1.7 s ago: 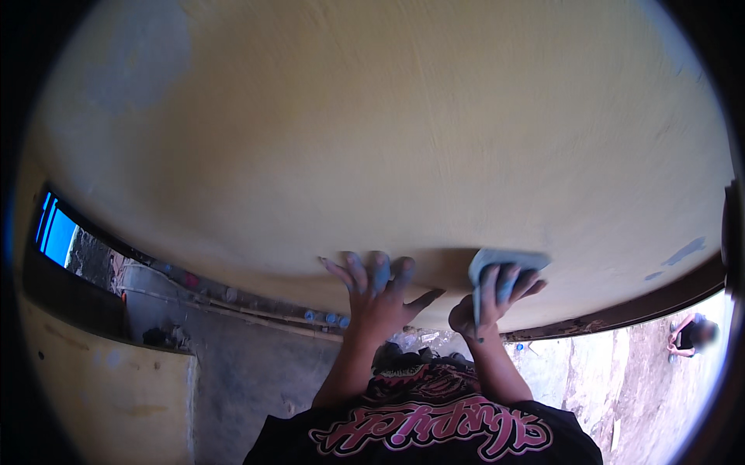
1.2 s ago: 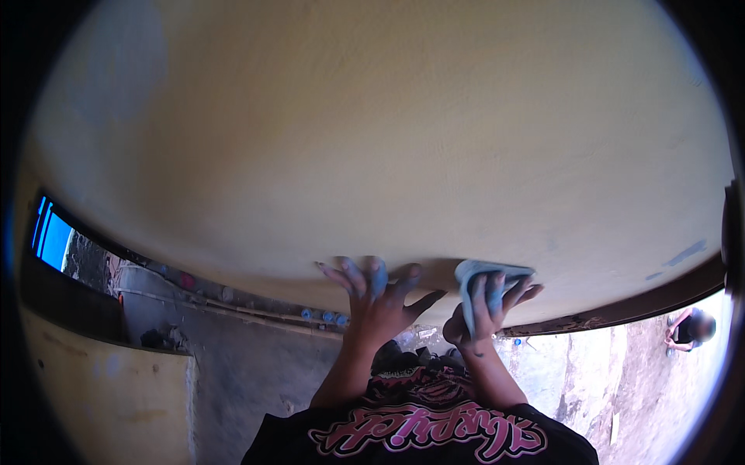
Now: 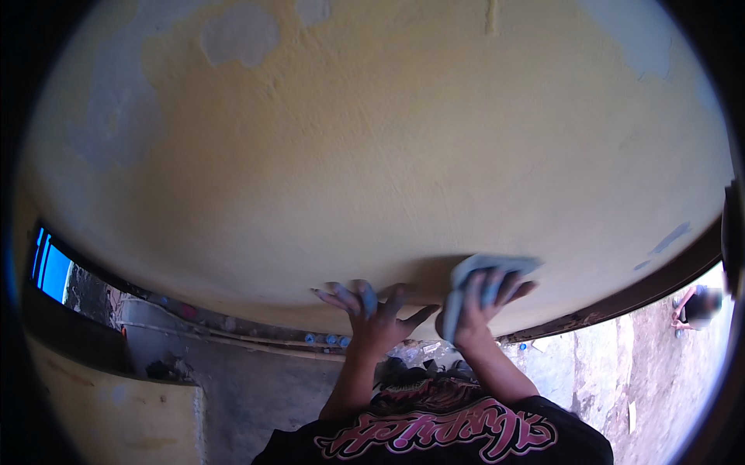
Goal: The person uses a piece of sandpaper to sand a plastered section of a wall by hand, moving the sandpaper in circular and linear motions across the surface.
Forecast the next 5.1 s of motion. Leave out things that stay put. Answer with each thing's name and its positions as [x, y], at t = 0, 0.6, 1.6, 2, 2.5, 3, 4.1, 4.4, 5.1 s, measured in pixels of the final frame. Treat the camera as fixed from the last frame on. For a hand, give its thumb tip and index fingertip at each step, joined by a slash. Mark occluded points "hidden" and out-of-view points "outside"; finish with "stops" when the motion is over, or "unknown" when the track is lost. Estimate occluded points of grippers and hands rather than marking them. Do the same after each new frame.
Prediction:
gray sandpaper sheet: [483, 280] [465, 287] [450, 304] [457, 297] [454, 292] [432, 306] [374, 298] [348, 300] [264, 280]
left hand: [426, 310]/[405, 282] [421, 314]/[392, 285] [420, 315]/[404, 289] [412, 309]/[409, 293] [415, 338]/[409, 292] [409, 346]/[404, 298] [372, 342]/[358, 292] [330, 326]/[343, 280] [222, 301]/[206, 301]
right hand: [452, 302]/[465, 274] [447, 309]/[451, 281] [437, 310]/[443, 287] [429, 318]/[443, 289] [430, 312]/[432, 287] [422, 311]/[425, 292] [366, 306]/[357, 286] [345, 304]/[330, 285] [252, 302]/[250, 273]

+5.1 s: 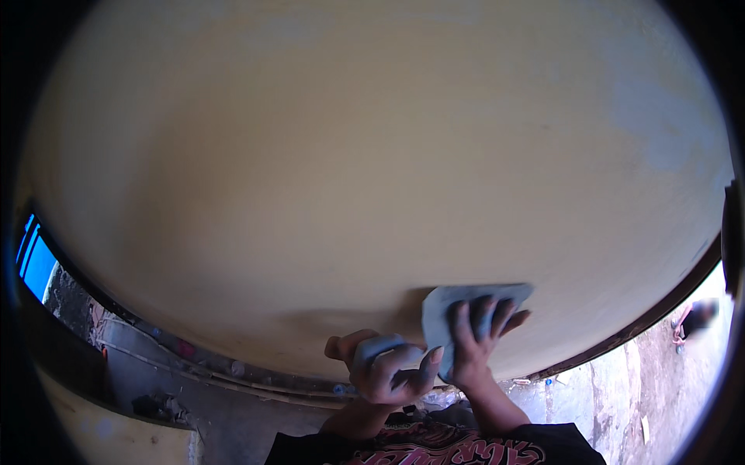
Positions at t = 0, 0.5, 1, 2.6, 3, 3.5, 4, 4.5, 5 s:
gray sandpaper sheet: [468, 315] [386, 333] [408, 321] [407, 302] [395, 306] [427, 298] [430, 326] [540, 316] [423, 335]
left hand: [437, 344]/[418, 348] [361, 343]/[319, 322] [371, 338]/[380, 330] [375, 332]/[375, 311] [370, 327]/[366, 304] [401, 375]/[392, 337] [403, 367]/[362, 306] [414, 365]/[377, 304] [406, 369]/[374, 316]
right hand: [437, 345]/[448, 308] [373, 344]/[374, 318] [392, 341]/[395, 311] [400, 317]/[421, 284] [389, 364]/[393, 334] [426, 314]/[417, 283] [427, 339]/[427, 314] [521, 318]/[545, 290] [432, 343]/[418, 321]

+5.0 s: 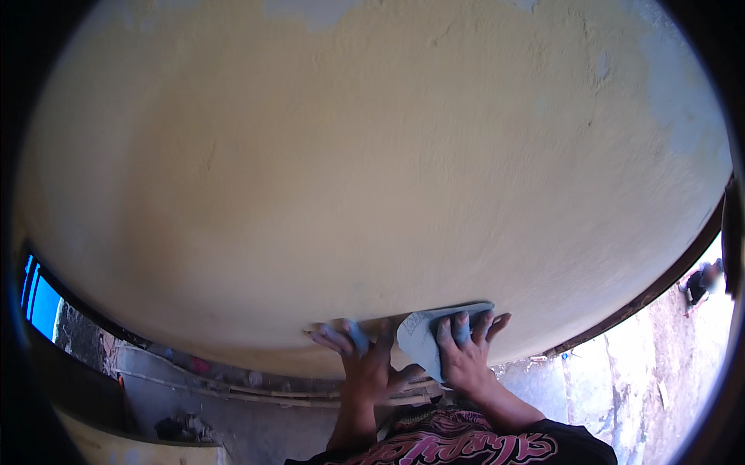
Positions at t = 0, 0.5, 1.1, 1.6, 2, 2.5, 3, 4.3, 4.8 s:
gray sandpaper sheet: [439, 332] [417, 329] [483, 314] [555, 295] [524, 302] [456, 338] [461, 327] [462, 297] [515, 292]
left hand: [425, 370]/[386, 319] [417, 381]/[388, 323] [405, 384]/[385, 328] [407, 383]/[381, 328] [418, 391]/[375, 345] [406, 376]/[364, 321] [409, 372]/[385, 324] unknown
right hand: [449, 339]/[433, 319] [388, 367]/[389, 330] [464, 323]/[488, 298] [514, 307]/[548, 270] [481, 320]/[502, 288] [440, 344]/[441, 328] [443, 343]/[451, 320] [450, 311]/[453, 302] [502, 292]/[506, 289]

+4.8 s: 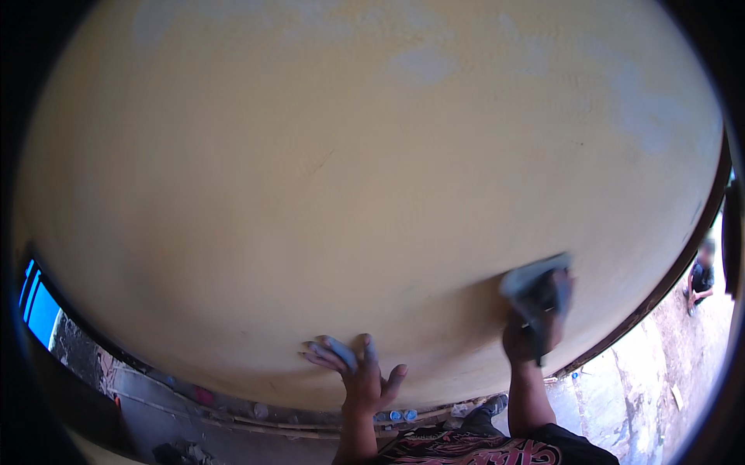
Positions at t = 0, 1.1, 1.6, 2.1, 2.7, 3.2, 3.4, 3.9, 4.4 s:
gray sandpaper sheet: [536, 293] [541, 300] [529, 298] [454, 337] [561, 298] [428, 346] [495, 312] [384, 358] [389, 371]
right hand: [524, 294]/[527, 291] [517, 303]/[544, 276] [496, 314]/[518, 283] [438, 346]/[458, 321] [498, 316]/[523, 283] [420, 355]/[427, 329] [463, 317]/[493, 289] [379, 367]/[376, 346] [386, 376]/[380, 360]

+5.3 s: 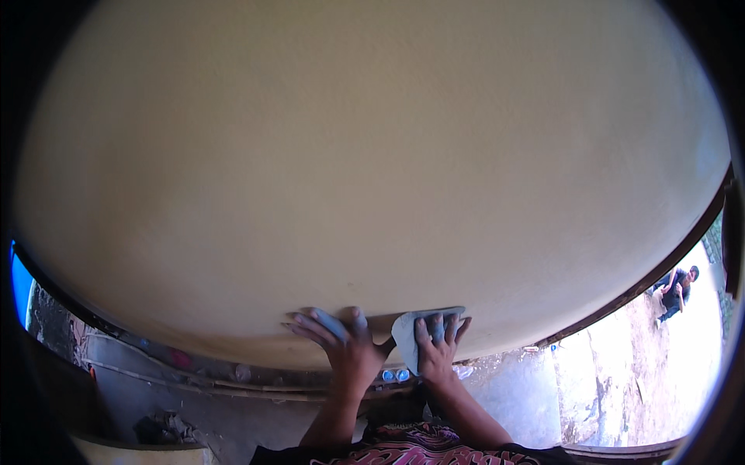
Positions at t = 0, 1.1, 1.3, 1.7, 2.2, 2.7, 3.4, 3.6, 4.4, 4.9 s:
gray sandpaper sheet: [423, 332] [460, 301] [448, 313] [448, 308] [435, 308] [545, 295] [579, 271] [440, 309] [436, 293] [354, 319]
left hand: [400, 330]/[358, 307] [393, 336]/[356, 304] [395, 332]/[357, 300] [390, 337]/[348, 306] [387, 338]/[345, 305] [389, 336]/[334, 304] [382, 357]/[326, 318] [361, 373]/[315, 323] [327, 356]/[276, 305] [322, 363]/[281, 308]
right hand: [423, 337]/[411, 319] [431, 313]/[454, 287] [431, 321]/[444, 303] [422, 320]/[430, 302] [415, 319]/[422, 293] [516, 288]/[540, 258] [526, 272]/[546, 258] [413, 311]/[441, 285] [390, 288]/[427, 263] [337, 324]/[347, 301]

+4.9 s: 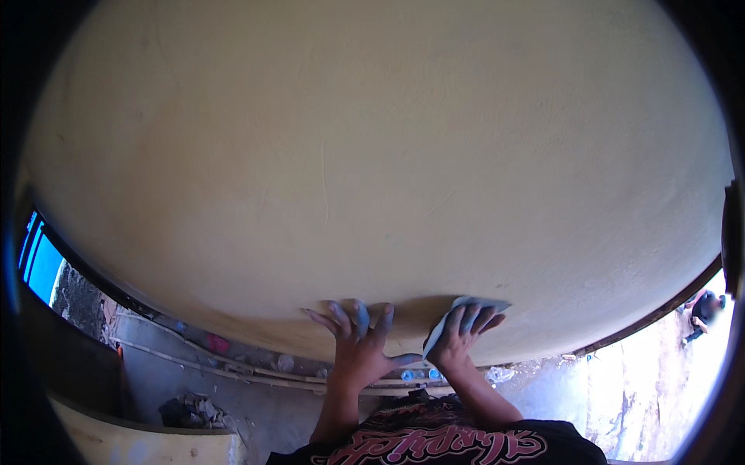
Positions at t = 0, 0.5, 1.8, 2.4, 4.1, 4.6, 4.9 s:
gray sandpaper sheet: [461, 319] [491, 319] [549, 290] [504, 326] [600, 293] [495, 304] [537, 291]
left hand: [417, 361]/[387, 306] [417, 356]/[379, 305] [427, 350]/[381, 304] [427, 342]/[381, 298] [430, 333]/[378, 297] [422, 342]/[376, 297] [442, 325]/[406, 279]
right hand: [438, 322]/[461, 300] [477, 326]/[495, 305] [512, 304]/[541, 272] [488, 328]/[507, 307] [538, 298]/[558, 287] [496, 315]/[507, 289] [502, 303]/[525, 279]

